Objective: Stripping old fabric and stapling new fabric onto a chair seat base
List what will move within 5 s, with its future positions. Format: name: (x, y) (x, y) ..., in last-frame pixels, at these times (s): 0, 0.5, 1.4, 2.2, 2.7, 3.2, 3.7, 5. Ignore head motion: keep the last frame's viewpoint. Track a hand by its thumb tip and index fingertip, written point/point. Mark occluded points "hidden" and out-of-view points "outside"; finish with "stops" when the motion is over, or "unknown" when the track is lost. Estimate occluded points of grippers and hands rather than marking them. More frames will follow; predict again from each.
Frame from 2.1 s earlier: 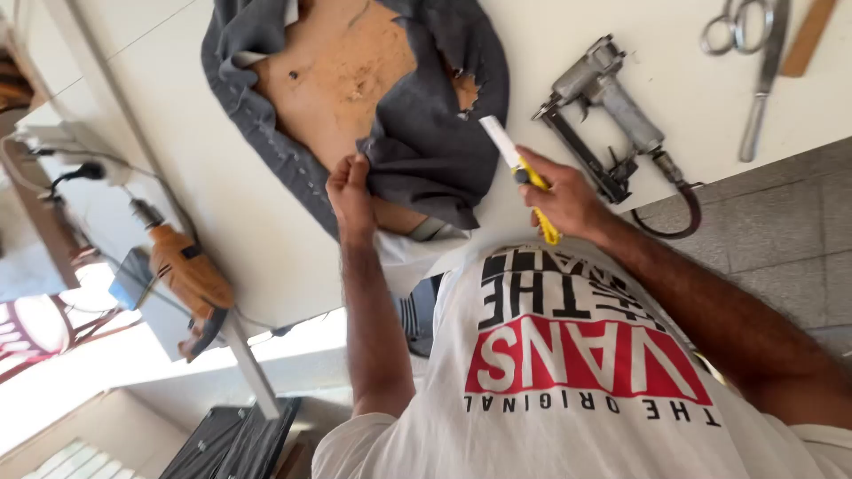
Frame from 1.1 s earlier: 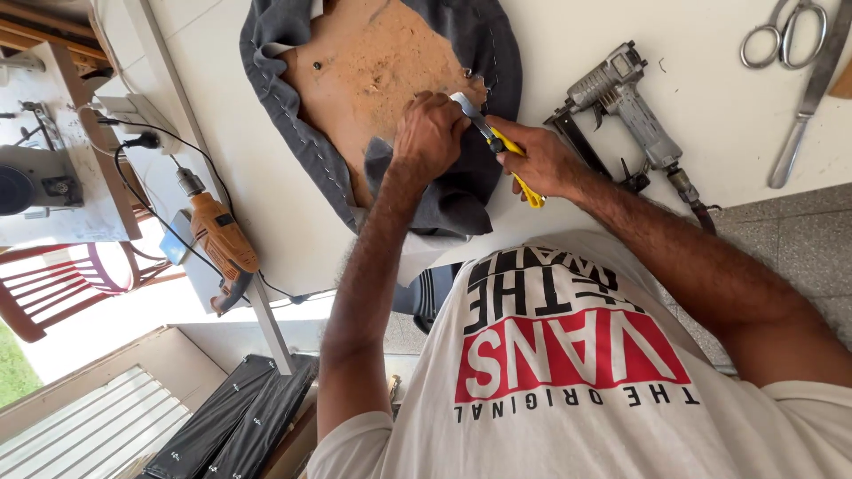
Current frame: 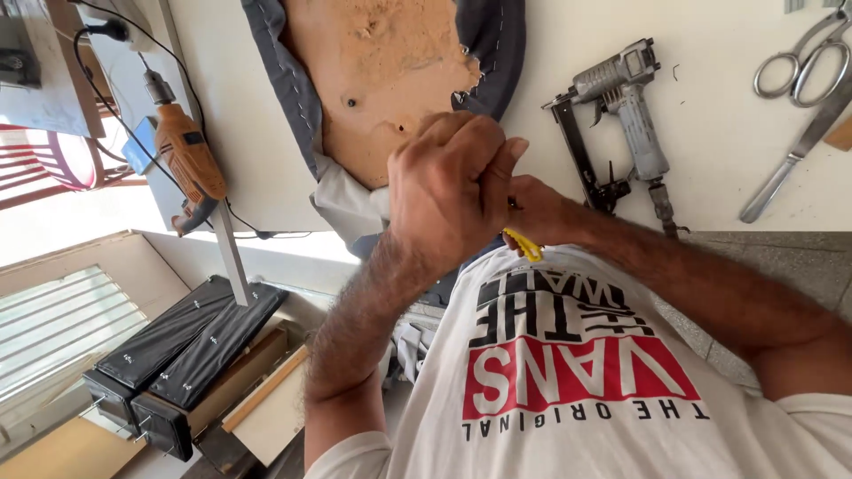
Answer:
wooden chair seat with grey fabric cover: (386, 60) (386, 60) (386, 60) (386, 60) (386, 60) (386, 60) (386, 60) (401, 71)
yellow utility knife: (522, 242) (564, 322) (468, 230) (530, 237) (510, 247) (450, 283) (544, 164) (697, 53)
strip of grey fabric: (446, 140) (405, 472) (419, 400) (448, 386) (439, 409) (431, 400) (442, 452) hidden
left hand: (515, 137)/(485, 168) (385, 408)/(390, 379) (408, 459)/(422, 463) (438, 470)/(458, 474) outside outside (411, 456)/(402, 465) (407, 139)/(412, 116)
right hand: (497, 212)/(497, 225) (518, 318)/(516, 320) (477, 260)/(447, 248) (526, 260)/(504, 246) (510, 270)/(487, 259) (458, 296)/(427, 295) (520, 193)/(519, 157) (445, 187)/(457, 185)

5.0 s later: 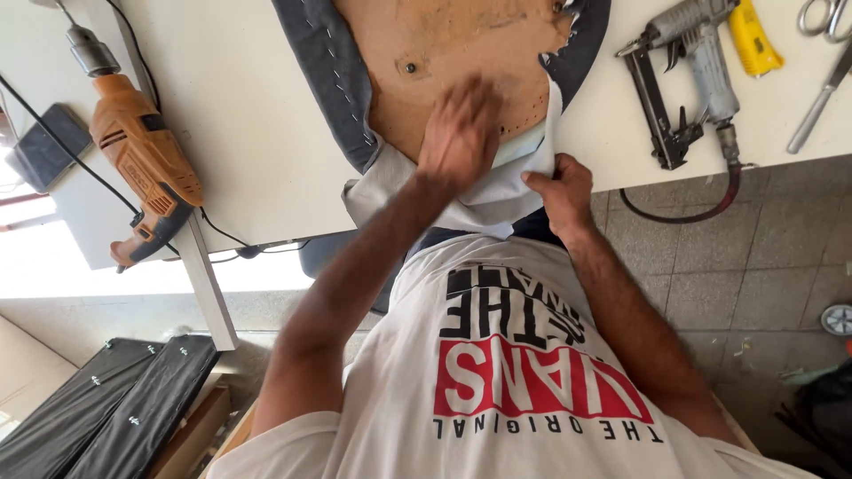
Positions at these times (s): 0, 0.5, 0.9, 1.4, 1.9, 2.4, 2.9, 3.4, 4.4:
wooden chair seat with grey fabric cover: (446, 56) (497, 7) (508, 10) (488, 29) (514, 41) outside outside outside (492, 32)
left hand: (495, 120)/(499, 95) (525, 94)/(498, 27) (521, 91)/(497, 24) (517, 88)/(499, 23) (527, 97)/(501, 24) (513, 104)/(502, 46) (497, 98)/(509, 60) (466, 114)/(449, 106) (511, 136)/(469, 86)
right hand: (523, 174)/(536, 171) (512, 188)/(521, 217) (513, 192)/(510, 203) (526, 215)/(526, 196) (511, 180)/(506, 182) (493, 199)/(487, 177) (482, 114)/(490, 130) (485, 79)/(499, 93) (467, 89)/(477, 96)

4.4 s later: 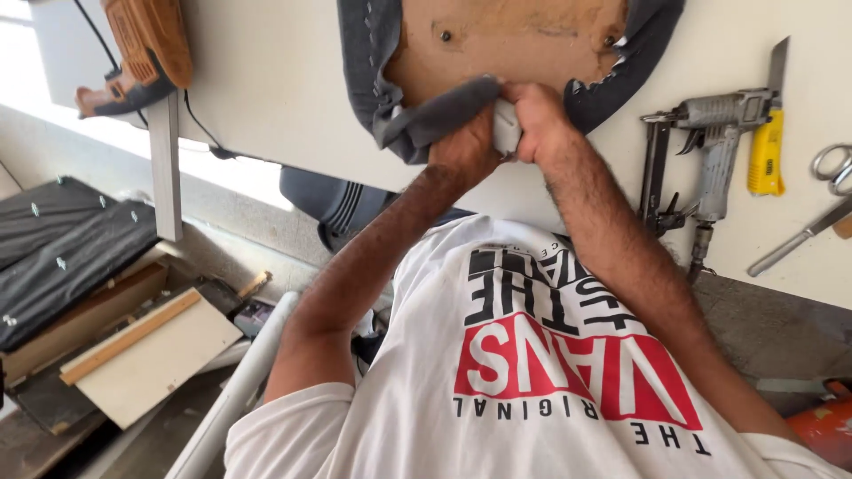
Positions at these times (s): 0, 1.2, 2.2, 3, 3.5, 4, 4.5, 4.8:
wooden chair seat with grey fabric cover: (506, 43) (501, 37) (506, 10) (498, 30) (504, 40) (502, 28) (497, 43) (493, 40)
grey pneumatic staple gun: (699, 160) (699, 160) (699, 160) (699, 160) (699, 160) (693, 170) (541, 150) (572, 184)
left hand: (513, 146)/(493, 81) (471, 192)/(492, 164) (485, 181)/(463, 176) (476, 140)/(477, 149) (477, 88)/(481, 88) (488, 89)/(497, 70) (494, 79)/(502, 72) (501, 89)/(508, 64)
right hand: (489, 83)/(495, 94) (517, 183)/(511, 182) (505, 178)/(525, 173) (519, 147)/(530, 152) (570, 70)/(580, 61) (664, 198)/(672, 166) (496, 177)/(494, 174) (511, 200)/(510, 218)

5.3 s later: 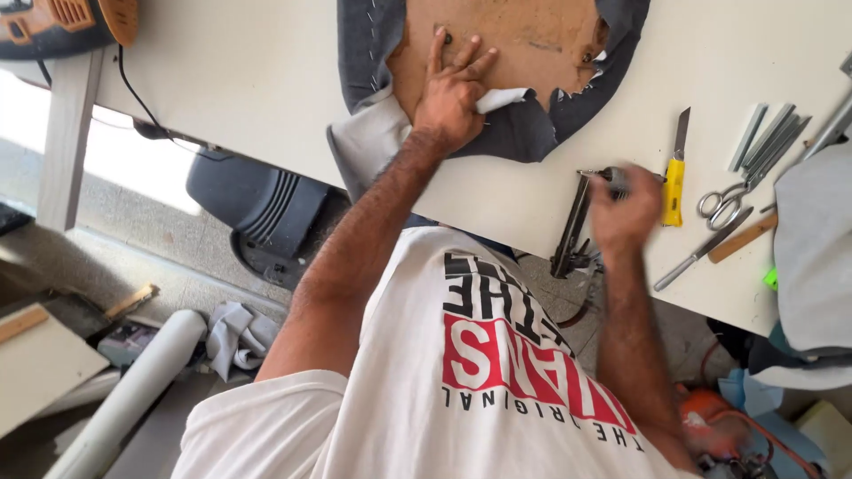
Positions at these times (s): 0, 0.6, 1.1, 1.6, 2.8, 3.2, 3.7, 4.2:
wooden chair seat with grey fabric cover: (493, 56) (503, 35) (511, 19) (496, 40) (489, 56) (496, 34) (491, 34) (498, 35)
grey pneumatic staple gun: (595, 213) (606, 212) (606, 212) (606, 212) (608, 209) (617, 180) stops
left hand: (474, 114)/(486, 93) (518, 150)/(528, 65) (525, 111)/(518, 106) (529, 102)/(541, 82) (535, 105)/(522, 95) (522, 112)/(510, 89) (469, 158)/(421, 83) (496, 147)/(476, 35)
right hand: (594, 178)/(620, 167) (518, 144)/(550, 128) (539, 83)/(535, 86) (640, 166)/(681, 135) (592, 220)/(589, 221) (500, 155)/(528, 78) (492, 143)/(527, 127) (491, 129)/(523, 125)

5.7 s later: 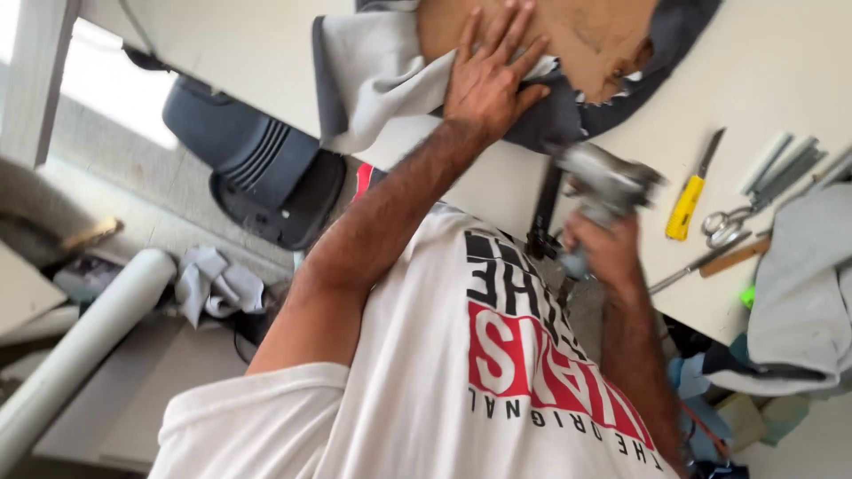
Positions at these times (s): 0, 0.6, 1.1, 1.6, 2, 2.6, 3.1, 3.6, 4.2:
wooden chair seat with grey fabric cover: (539, 47) (542, 49) (529, 50) (557, 18) (546, 29) (542, 28) (515, 43) (502, 48) (511, 52)
grey pneumatic staple gun: (596, 197) (576, 202) (652, 186) (652, 186) (652, 186) (652, 186) (649, 189) (555, 167) (597, 196)
left hand: (546, 89)/(546, 35) (547, 85)/(547, 34) (544, 79)/(541, 29) (545, 87)/(541, 36) (532, 172)/(568, 35) (574, 113)/(576, 39) (552, 88)/(568, 34) (549, 88)/(569, 37) (553, 82)/(567, 34)
right hand: (569, 212)/(570, 196) (558, 222)/(550, 207) (591, 181)/(621, 140) (525, 147)/(564, 147) (542, 112)/(589, 120) (550, 82)/(570, 113) (628, 212)/(642, 194) (547, 194)/(562, 202) (586, 215)/(584, 214)

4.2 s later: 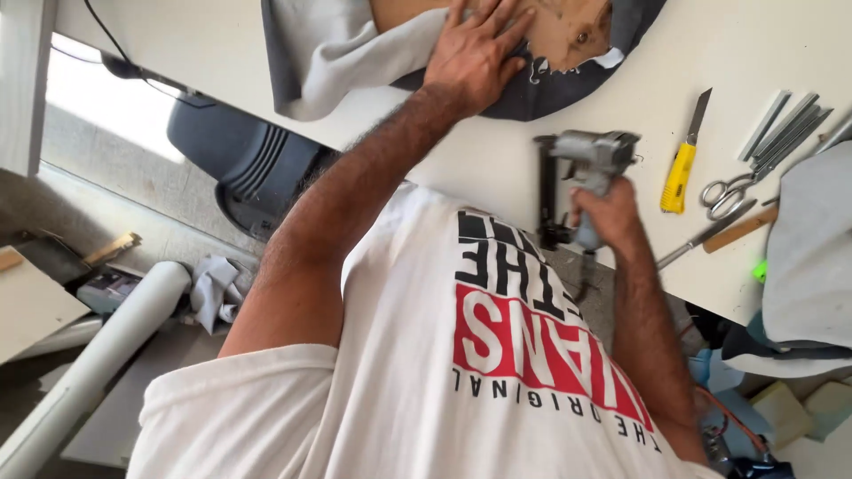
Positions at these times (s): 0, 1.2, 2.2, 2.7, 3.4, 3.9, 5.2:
wooden chair seat with grey fabric cover: (479, 33) outside (493, 11) (474, 30) (467, 32) (475, 19) (573, 35)
grey pneumatic staple gun: (586, 176) (613, 166) (613, 166) (609, 176) (565, 156) (587, 183) (650, 168)
left hand: (524, 60)/(533, 9) (530, 116)/(527, 1) (555, 75)/(572, 6) (561, 74)/(572, 11) (559, 69)/(571, 11) (562, 64)/(570, 4) (494, 114)/(501, 81)
right hand: (573, 194)/(572, 193) (529, 104)/(531, 104) (630, 135)/(656, 105) (584, 189)/(585, 160) (542, 182)/(542, 186) (563, 203)/(560, 201) (549, 101)/(574, 127)

